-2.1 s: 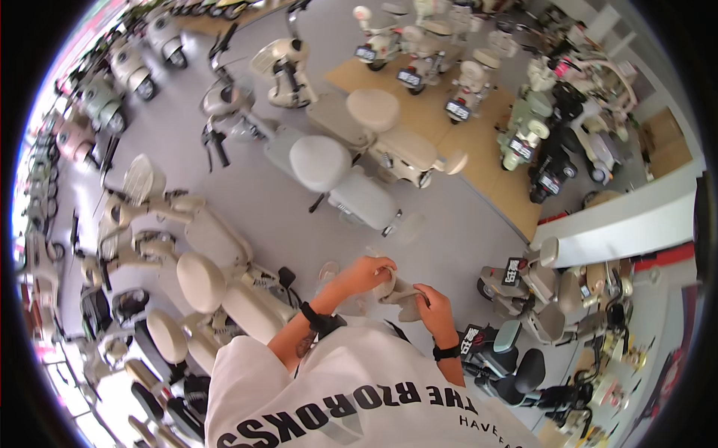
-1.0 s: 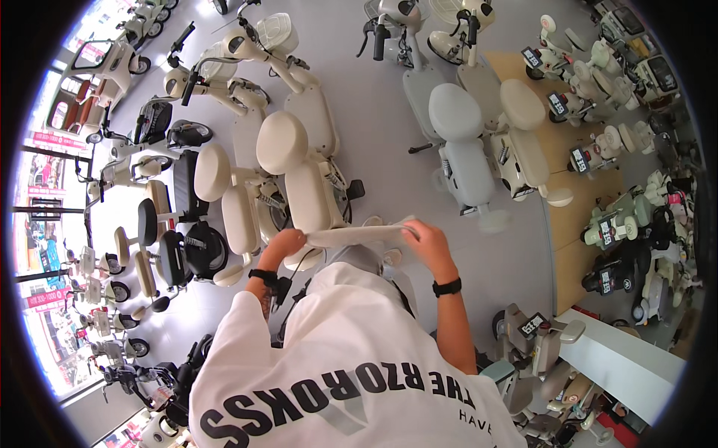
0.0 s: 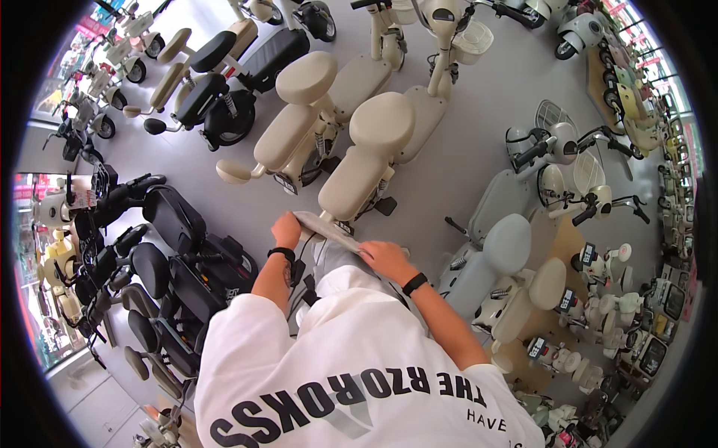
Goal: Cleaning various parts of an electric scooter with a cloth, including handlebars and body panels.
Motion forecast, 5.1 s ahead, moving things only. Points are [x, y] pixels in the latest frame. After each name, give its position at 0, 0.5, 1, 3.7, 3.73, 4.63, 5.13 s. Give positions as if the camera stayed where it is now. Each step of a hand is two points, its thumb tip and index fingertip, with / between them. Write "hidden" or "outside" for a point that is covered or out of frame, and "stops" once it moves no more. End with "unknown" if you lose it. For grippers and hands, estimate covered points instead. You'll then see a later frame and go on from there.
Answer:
beige cleaning cloth: [326, 230] [392, 237] [464, 282] [454, 344] [454, 344] [444, 349] [441, 343]
left hand: [293, 218]/[291, 220] [349, 234]/[343, 236] [464, 236]/[460, 231] [468, 350]/[467, 348] [468, 349]/[466, 348] [454, 347]/[451, 347] [453, 333]/[450, 338]
right hand: [363, 253]/[363, 250] [433, 250]/[432, 250] [458, 319]/[452, 320] [442, 335]/[440, 332] [441, 336]/[439, 333] [441, 340]/[439, 338] [441, 332]/[440, 333]

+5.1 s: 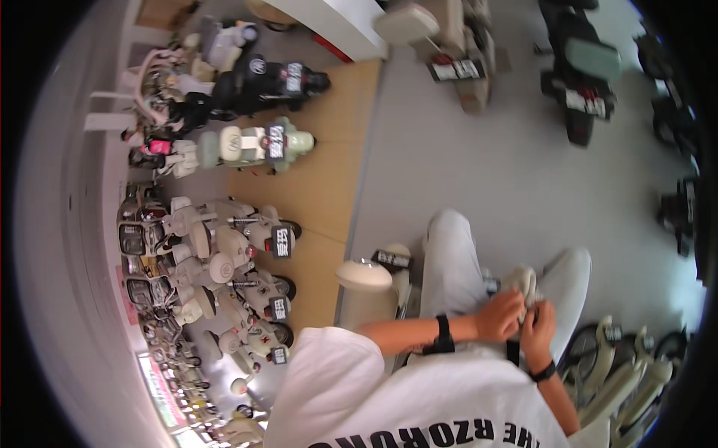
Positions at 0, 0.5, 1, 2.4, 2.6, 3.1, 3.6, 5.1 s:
beige cleaning cloth: [522, 283] [523, 285] [530, 319] [530, 320] [519, 320] [534, 320] [529, 318] [525, 317]
left hand: [513, 319]/[519, 312] [511, 297]/[515, 296] [496, 306]/[500, 298] [516, 326]/[527, 318] [522, 306]/[522, 299] [535, 318]/[541, 302] [532, 299]/[535, 286] [507, 323]/[522, 304]
right hand: [533, 311]/[534, 309] [538, 290]/[540, 287] [578, 308]/[576, 302] [546, 312]/[546, 309] [545, 295]/[534, 290] [554, 299]/[541, 292] [546, 297]/[537, 288] [521, 328]/[533, 312]

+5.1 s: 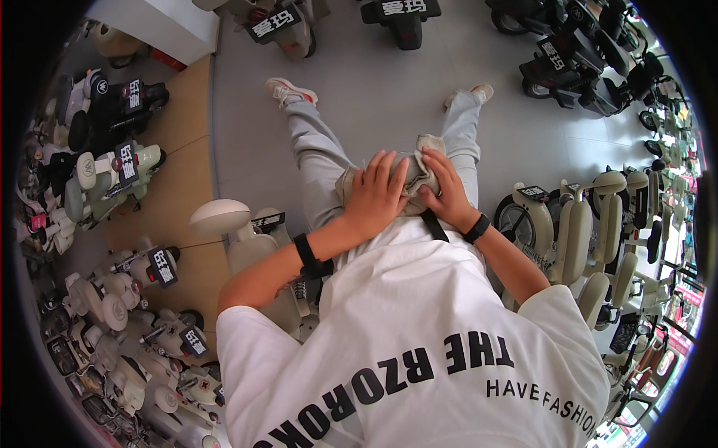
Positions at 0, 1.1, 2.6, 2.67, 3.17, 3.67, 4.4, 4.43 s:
beige cleaning cloth: [415, 175] [401, 168] [437, 190] [428, 193] [368, 176] [275, 229] [242, 215] [240, 214]
left hand: [402, 197]/[401, 159] [386, 152]/[383, 150] [432, 181]/[429, 167] [429, 185]/[430, 171] [353, 170]/[352, 166] [261, 220]/[260, 215] [203, 208]/[199, 211] [201, 209]/[197, 210]
right hand: [420, 192]/[420, 161] [422, 145]/[413, 153] [432, 150]/[416, 143] [432, 152]/[418, 142] [384, 182]/[378, 157] [279, 222]/[254, 208] [268, 223]/[262, 204] [267, 223]/[259, 204]

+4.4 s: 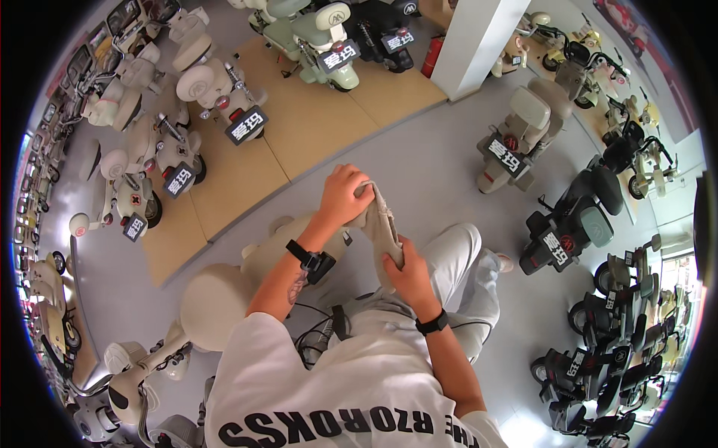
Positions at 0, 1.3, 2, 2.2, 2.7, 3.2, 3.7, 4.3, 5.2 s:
beige cleaning cloth: [383, 227] [347, 192] [352, 184] [369, 205] [345, 194] [363, 187] [370, 206] [359, 203] [367, 209]
left hand: [371, 184]/[367, 180] [334, 203]/[353, 196] [352, 189]/[353, 172] [347, 201]/[356, 188] [353, 226]/[362, 215] [367, 199]/[341, 183] [358, 200]/[343, 183] [355, 206]/[341, 189] [355, 208]/[343, 184]
right hand: [386, 256]/[395, 241] [353, 204]/[356, 182] [358, 192]/[354, 176] [336, 191]/[334, 177] [351, 206]/[347, 185] [385, 178]/[379, 159] [376, 199]/[374, 198] [350, 171]/[347, 172] [379, 184]/[368, 188]

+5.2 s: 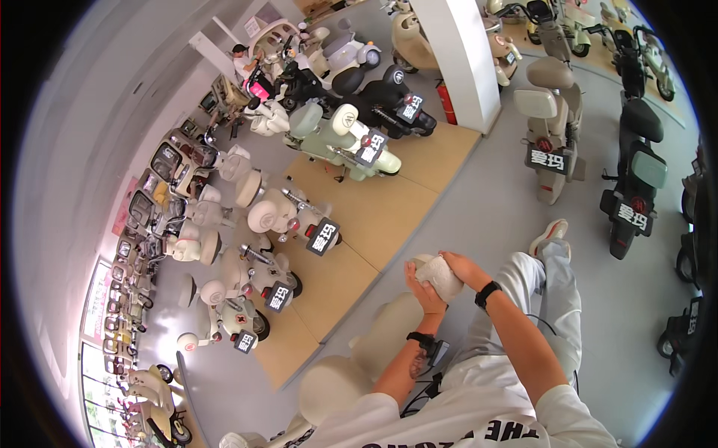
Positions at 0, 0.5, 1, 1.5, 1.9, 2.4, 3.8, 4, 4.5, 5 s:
beige cleaning cloth: [439, 277] [432, 275] [440, 277] [424, 270] [394, 296] [408, 290] [425, 306] [482, 333] [553, 351] [553, 360]
left hand: [426, 280]/[412, 263] [430, 286]/[423, 277] [435, 286]/[439, 283] [410, 265]/[416, 260] [365, 301]/[369, 290] [369, 308]/[371, 297] [398, 303]/[397, 298] [440, 298]/[440, 294] [543, 336]/[545, 327] [545, 363]/[547, 352]
right hand: [440, 252]/[435, 258] [434, 251]/[437, 247] [442, 255]/[445, 250] [420, 250]/[420, 244] [421, 266]/[420, 251] [417, 250]/[422, 231] [455, 321]/[459, 307] [517, 355]/[526, 340] [562, 366]/[569, 361] [568, 363]/[574, 354]

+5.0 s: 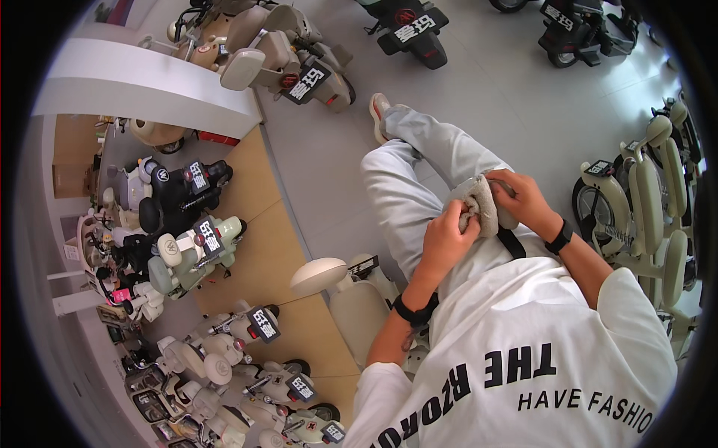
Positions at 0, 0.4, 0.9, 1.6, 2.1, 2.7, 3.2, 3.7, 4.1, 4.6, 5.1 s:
beige cleaning cloth: [478, 205] [451, 214] [463, 208] [441, 207] [498, 191] [490, 187] [483, 179] [426, 207] [300, 264] [314, 258] [311, 281]
left hand: [475, 216]/[465, 207] [438, 211]/[434, 210] [448, 202]/[443, 202] [465, 199]/[450, 184] [488, 187]/[476, 172] [473, 187]/[463, 172] [459, 174]/[462, 175] [382, 220]/[384, 215] [282, 282]/[276, 283] [292, 269]/[292, 262] [297, 283]/[299, 266]
right hand: [494, 190]/[489, 178] [469, 189]/[460, 183] [469, 180]/[463, 175] [449, 176]/[450, 180] [467, 178]/[464, 181] [479, 165]/[469, 172] [482, 159]/[476, 164] [436, 170]/[433, 161] [290, 240]/[281, 236] [308, 244]/[313, 247] [293, 275]/[294, 271]

